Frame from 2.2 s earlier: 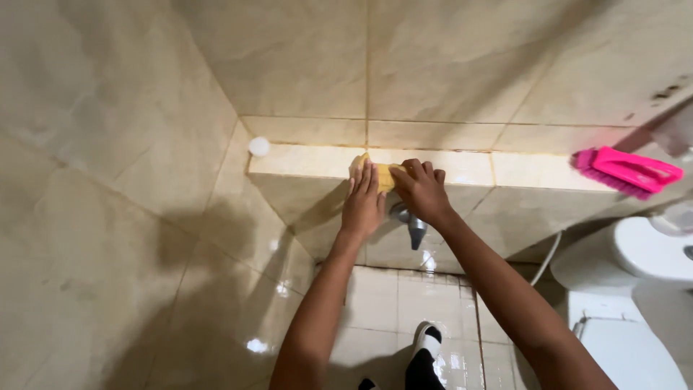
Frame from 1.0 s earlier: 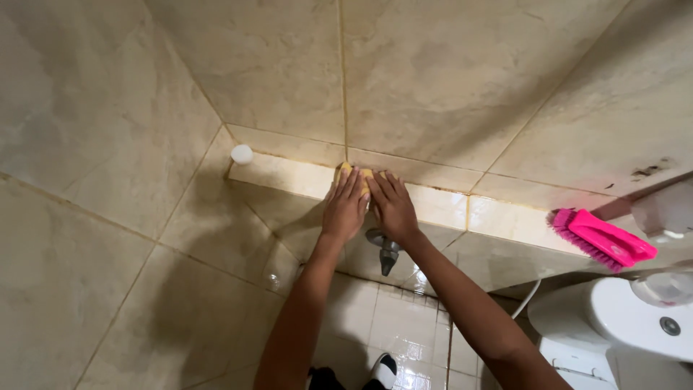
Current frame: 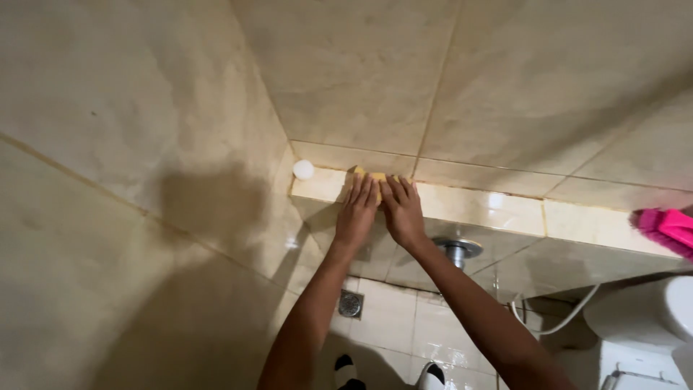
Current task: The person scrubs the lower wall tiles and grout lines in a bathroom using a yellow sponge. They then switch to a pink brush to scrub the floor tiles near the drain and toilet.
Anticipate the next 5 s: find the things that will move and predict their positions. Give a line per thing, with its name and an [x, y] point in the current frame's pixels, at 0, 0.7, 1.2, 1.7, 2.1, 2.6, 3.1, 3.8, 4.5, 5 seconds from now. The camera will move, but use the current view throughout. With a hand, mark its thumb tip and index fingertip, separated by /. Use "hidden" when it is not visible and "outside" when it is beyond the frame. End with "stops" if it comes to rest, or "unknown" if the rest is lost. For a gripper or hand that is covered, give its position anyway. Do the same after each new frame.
yellow sponge: [379, 183] [329, 180] [375, 185] [483, 203] [564, 220] [603, 229] [577, 221] [417, 193] [359, 188] [420, 197]
left hand: [376, 202]/[374, 179] [331, 196]/[325, 178] [375, 204]/[371, 181] [472, 225]/[480, 200] [558, 245]/[567, 218] [593, 247]/[609, 223] [566, 243]/[584, 221] [410, 212]/[419, 191] [353, 205]/[359, 186] [413, 215]/[420, 197]
right hand: [382, 205]/[382, 181] [334, 199]/[332, 179] [382, 204]/[382, 184] [492, 226]/[492, 201] [576, 244]/[576, 218] [610, 252]/[626, 223] [570, 248]/[591, 221] [418, 216]/[425, 187] [365, 209]/[367, 184] [426, 218]/[431, 196]

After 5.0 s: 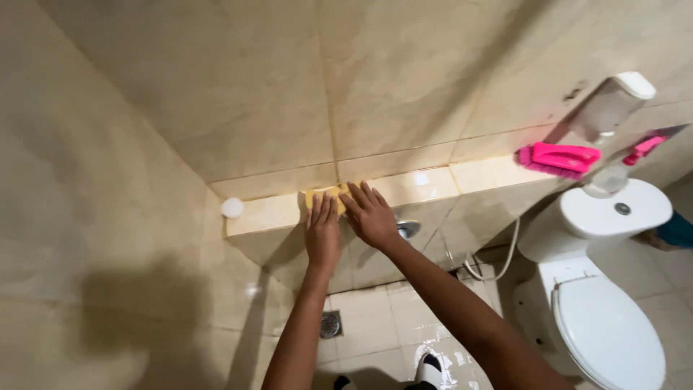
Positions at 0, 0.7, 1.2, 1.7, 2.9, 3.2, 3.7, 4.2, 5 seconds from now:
yellow sponge: [334, 198] [481, 169] [490, 164] [473, 169] [339, 195] [384, 183] [478, 166] [504, 160] [468, 172]
left hand: [335, 216]/[334, 198] [480, 191]/[482, 168] [491, 184]/[493, 162] [470, 189]/[474, 169] [337, 213]/[338, 195] [375, 203]/[383, 184] [469, 185]/[479, 165] [496, 179]/[505, 157] [463, 188]/[464, 171]
right hand: [346, 215]/[342, 194] [496, 185]/[493, 164] [503, 179]/[502, 158] [487, 184]/[481, 163] [354, 208]/[347, 190] [399, 195]/[395, 178] [494, 180]/[490, 160] [528, 175]/[520, 152] [480, 192]/[480, 167]

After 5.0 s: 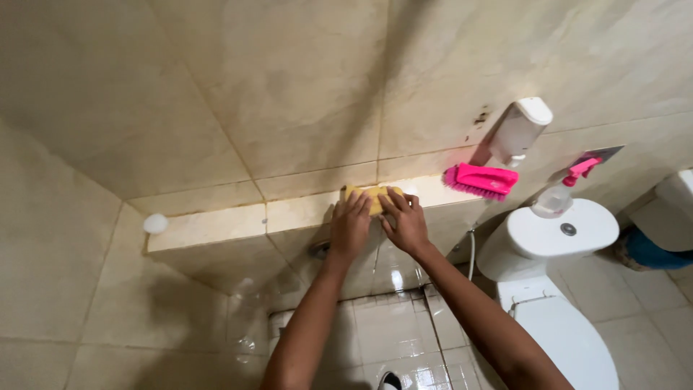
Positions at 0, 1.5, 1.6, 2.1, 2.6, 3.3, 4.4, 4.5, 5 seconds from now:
yellow sponge: [371, 199] [202, 231] [218, 229] [324, 202] [398, 184] [415, 181] stops
left hand: [369, 215]/[369, 198] [203, 250]/[204, 230] [216, 247]/[219, 227] [316, 223]/[322, 201] [396, 208]/[399, 184] [412, 206]/[415, 181] [421, 196]/[414, 175] stops
right hand: [383, 219]/[379, 195] [219, 243]/[209, 226] [233, 241]/[225, 222] [341, 216]/[334, 197] [422, 199]/[410, 179] [428, 201]/[427, 177] [426, 195]/[428, 175] stops

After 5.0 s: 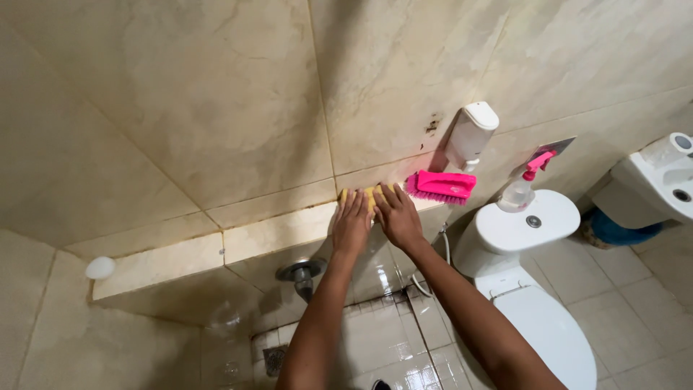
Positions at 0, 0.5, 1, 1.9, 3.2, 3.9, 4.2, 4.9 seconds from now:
yellow sponge: [367, 198] [365, 196] [360, 197] [380, 207] [339, 224] [219, 258] [163, 273] [190, 255]
left hand: [372, 213]/[365, 193] [373, 220]/[365, 192] [350, 214]/[362, 193] [379, 225]/[384, 211] [335, 240]/[333, 219] [191, 282]/[190, 261] [130, 305]/[126, 281] [166, 278]/[156, 260]
right hand: [376, 210]/[374, 191] [380, 213]/[377, 183] [377, 212]/[371, 189] [395, 215]/[396, 208] [347, 239]/[339, 218] [205, 278]/[193, 260] [144, 297]/[132, 280] [174, 269]/[167, 258]

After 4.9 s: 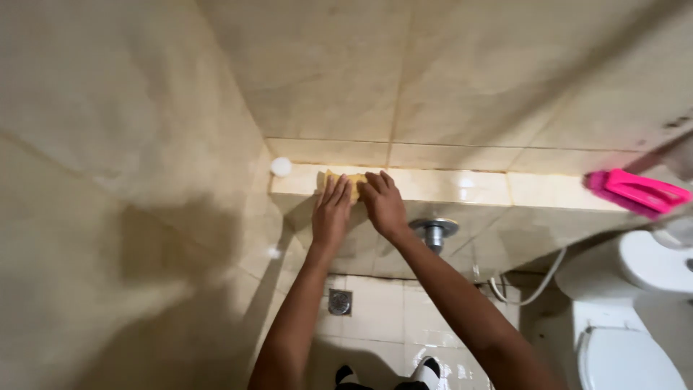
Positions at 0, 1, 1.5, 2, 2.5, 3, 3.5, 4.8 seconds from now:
yellow sponge: [351, 185] [535, 186] [543, 187] [546, 189] stops
pink scrub brush: [637, 192] [637, 192] [637, 192] [637, 192] [637, 192] [637, 192] [630, 186] [649, 272]
left hand: [351, 201]/[349, 181] [552, 206]/[568, 183] [566, 212]/[581, 186] [585, 220]/[597, 188] [633, 245]/[648, 206] [668, 242]/[682, 206] [678, 214]/[684, 179] [679, 279]/[691, 270]
right hand: [363, 196]/[360, 183] [579, 201]/[582, 181] [593, 206]/[600, 183] [602, 214]/[609, 187] [670, 251]/outside outside outside outside

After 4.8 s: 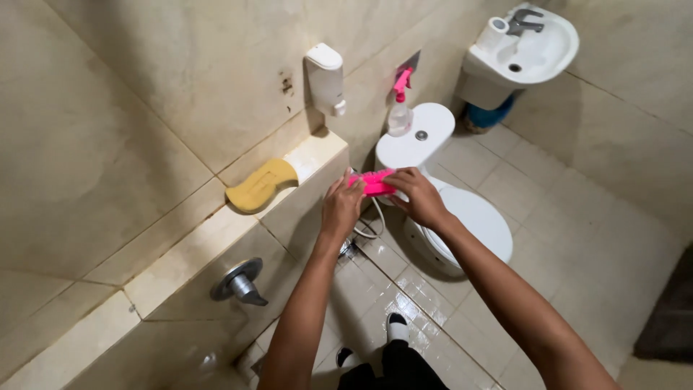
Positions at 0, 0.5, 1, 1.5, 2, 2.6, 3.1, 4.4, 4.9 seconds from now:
pink scrub brush: [374, 183] [375, 190] [388, 215] [459, 264] [524, 290] [533, 309] [514, 305] [437, 315] [394, 355]
left hand: [363, 194]/[363, 182] [370, 206]/[374, 197] [382, 239]/[393, 223] [460, 281]/[471, 262] [524, 308]/[536, 295] [534, 326]/[543, 315] [511, 320]/[524, 309] [459, 345]/[443, 322] [420, 383]/[399, 362]
right hand: [391, 198]/[384, 181] [384, 209]/[383, 205] [406, 241]/[400, 228] [482, 291]/[478, 276] [547, 323]/[550, 313] [544, 334]/[549, 334] [525, 328]/[530, 327] [460, 333]/[462, 325] [419, 375]/[416, 363]

